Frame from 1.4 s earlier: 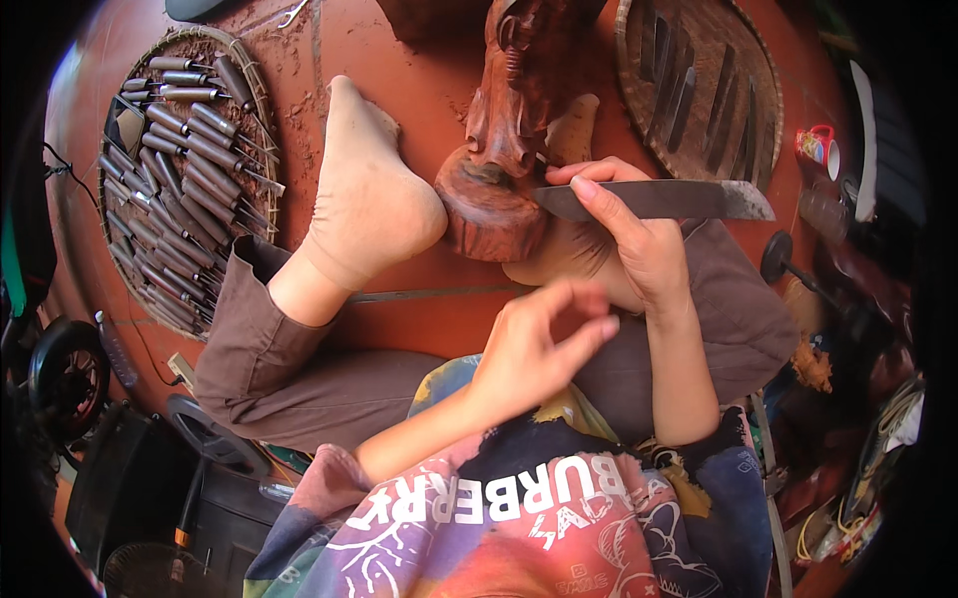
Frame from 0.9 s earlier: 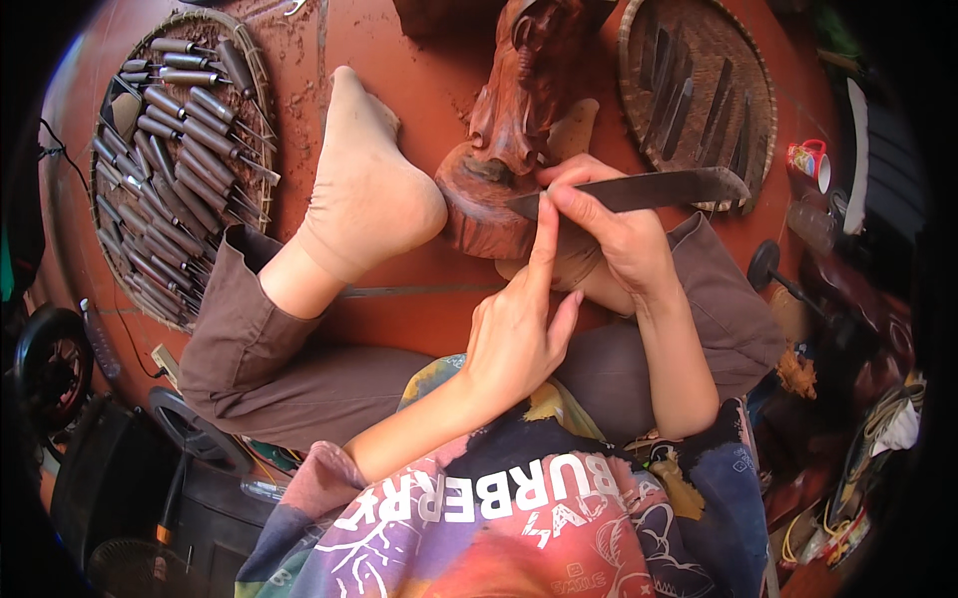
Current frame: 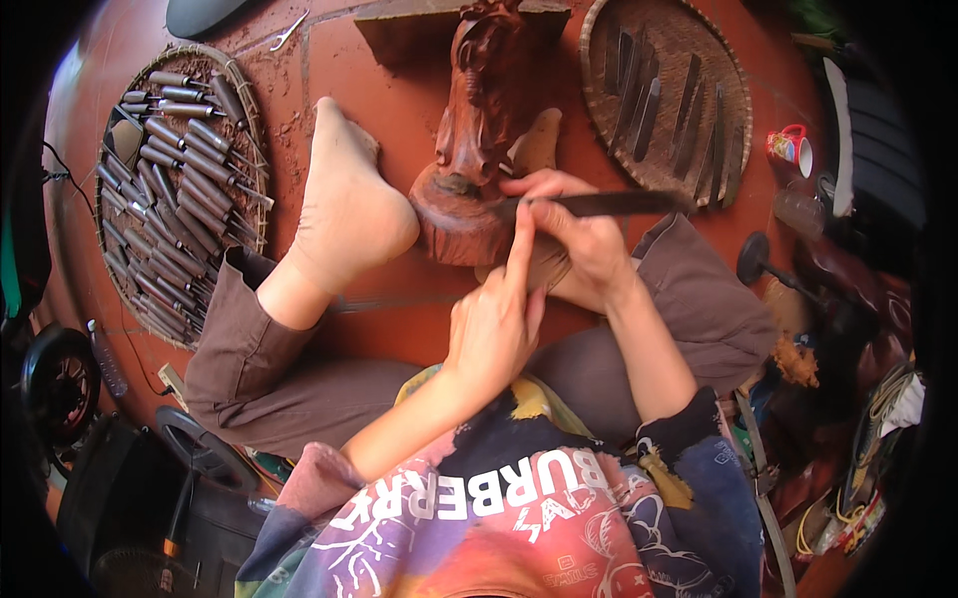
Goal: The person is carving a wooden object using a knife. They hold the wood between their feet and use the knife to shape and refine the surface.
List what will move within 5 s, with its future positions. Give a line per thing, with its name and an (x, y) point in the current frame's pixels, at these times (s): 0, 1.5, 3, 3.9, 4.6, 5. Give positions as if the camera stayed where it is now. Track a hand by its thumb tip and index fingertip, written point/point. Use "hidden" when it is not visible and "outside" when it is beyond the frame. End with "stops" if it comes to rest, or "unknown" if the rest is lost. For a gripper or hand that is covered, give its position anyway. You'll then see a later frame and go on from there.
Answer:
flat steel carving knife: (596, 205) (596, 163) (602, 185) (599, 169) (603, 173) (605, 181)
left hand: (535, 293)/(510, 210) (535, 281)/(520, 199) (527, 197)/(534, 182) stops
right hand: (535, 209)/(521, 205) (529, 182)/(525, 183) (528, 183)/(528, 171) (530, 171)/(529, 165) stops

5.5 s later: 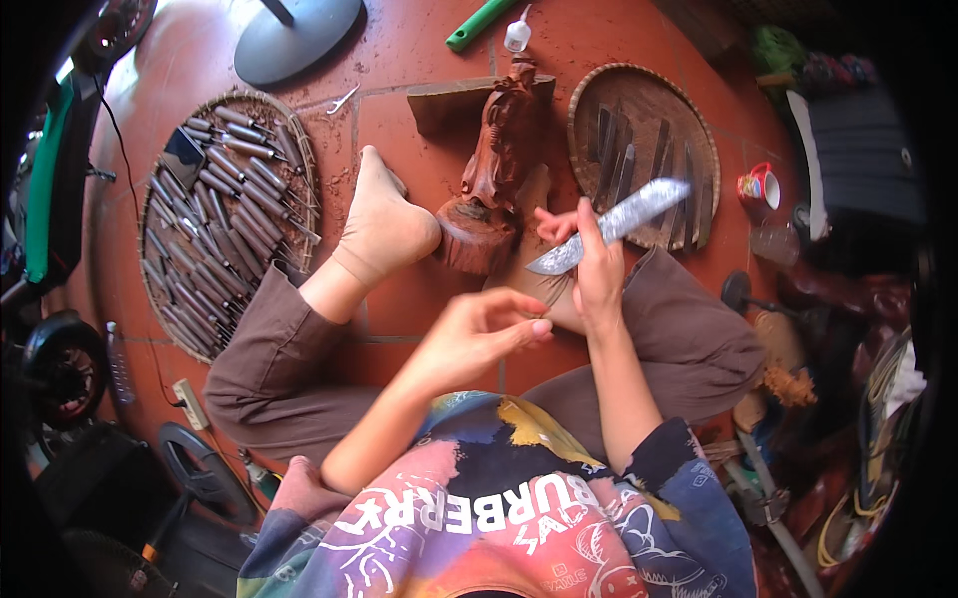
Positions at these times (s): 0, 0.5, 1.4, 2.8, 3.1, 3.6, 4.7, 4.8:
flat steel carving knife: (611, 226) hidden hidden (594, 281) (578, 280) (575, 285) (568, 249) (574, 252)
reddish carved wooden statue: (493, 169) (492, 151) (461, 234) (479, 241) stops
dark wooden support block: (464, 105) (466, 94) (528, 143) stops
left hand: (536, 319)/(534, 295) (440, 108)/(471, 70) (419, 183)/(442, 134) (508, 372)/(505, 337) (547, 384)/(520, 307) (547, 379)/(510, 303) (616, 358)/(601, 279) (619, 368)/(602, 284)
right hand: (586, 205)/(557, 224) (462, 164)/(516, 138) (450, 258)/(484, 220) (606, 258)/(561, 263) (537, 292)/(542, 276) (528, 290)/(527, 282) (529, 282)/(531, 280) (532, 281)/(534, 279)

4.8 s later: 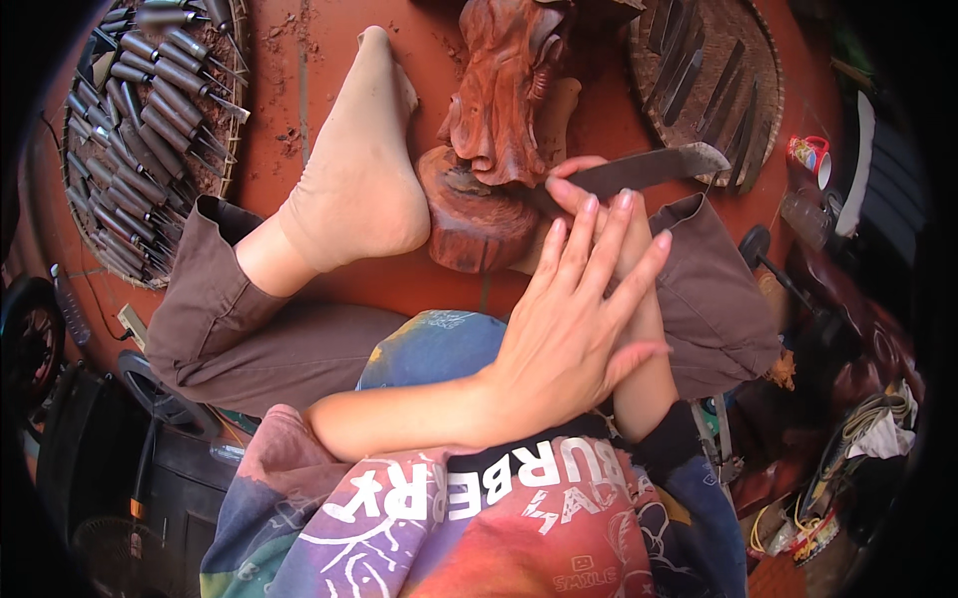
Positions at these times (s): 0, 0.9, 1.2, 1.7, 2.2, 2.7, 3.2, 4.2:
flat steel carving knife: (632, 172) (640, 157) (639, 156) (631, 180) (632, 198) (626, 166) (630, 179) (631, 136)
left hand: (651, 344)/(663, 233) (654, 316)/(640, 185) (654, 305)/(631, 168) (644, 334)/(644, 200) (640, 326)/(662, 216) (653, 312)/(667, 200) (647, 332)/(656, 193) (649, 317)/(654, 176)
right hand: (563, 197)/(562, 192) (601, 183)/(564, 175) (615, 187)/(570, 171) (605, 187)/(584, 176) (579, 195)/(586, 186) (567, 170)/(580, 171) (577, 161)/(592, 166) (564, 172)/(563, 158)

